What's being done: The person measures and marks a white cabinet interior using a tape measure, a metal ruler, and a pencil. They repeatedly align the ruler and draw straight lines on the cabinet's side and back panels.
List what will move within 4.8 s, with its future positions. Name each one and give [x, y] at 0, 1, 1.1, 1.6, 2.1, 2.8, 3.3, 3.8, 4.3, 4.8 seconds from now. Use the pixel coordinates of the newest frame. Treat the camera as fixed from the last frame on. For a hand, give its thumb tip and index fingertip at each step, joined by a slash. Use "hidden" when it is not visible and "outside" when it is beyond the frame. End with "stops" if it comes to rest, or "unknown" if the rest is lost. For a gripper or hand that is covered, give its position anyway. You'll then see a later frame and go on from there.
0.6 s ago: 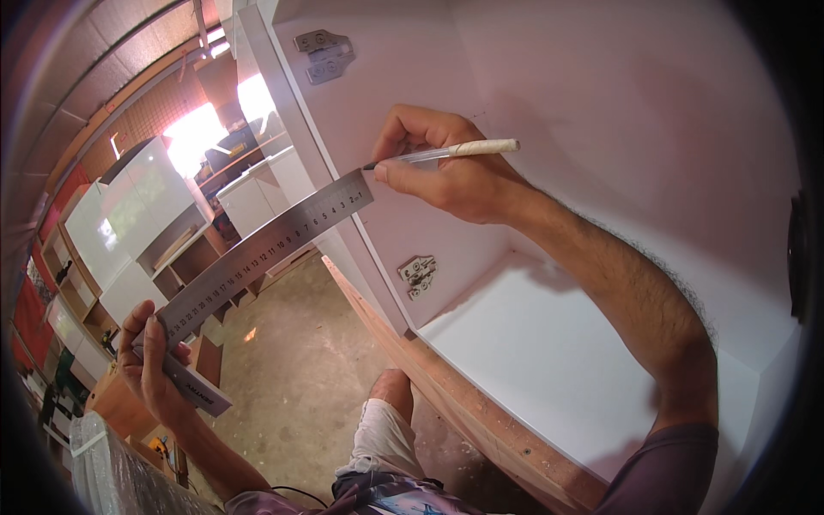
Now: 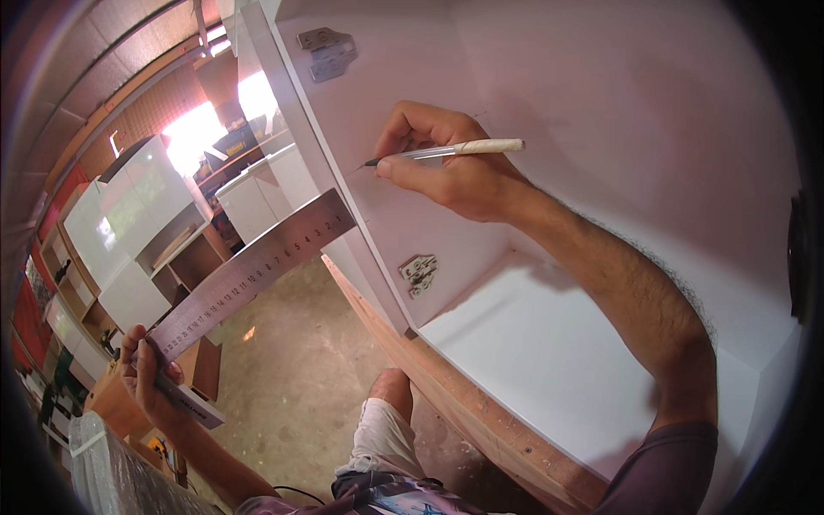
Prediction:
metal try square ruler: [245, 276] [224, 268] [223, 268] [226, 268] [286, 348] [386, 445] [418, 474] [429, 476] stops
clear pen with cream cap: [447, 152] [444, 149] [444, 147] [446, 146] [428, 117] [422, 370] [604, 391] outside hidden hidden
left hand: [139, 344]/[137, 326] [132, 348]/[129, 329] [133, 348]/[128, 329] [133, 348]/[129, 329] [202, 365]/[202, 352] [349, 403]/[358, 400] [410, 433]/[418, 437] [411, 438]/[427, 440] stops
right hand: [383, 172]/[390, 162] [384, 177]/[391, 169] [385, 177]/[391, 169] [386, 177]/[394, 172] [381, 130]/[426, 171] [404, 383]/[437, 386] [622, 359]/[584, 401] outside outside outside

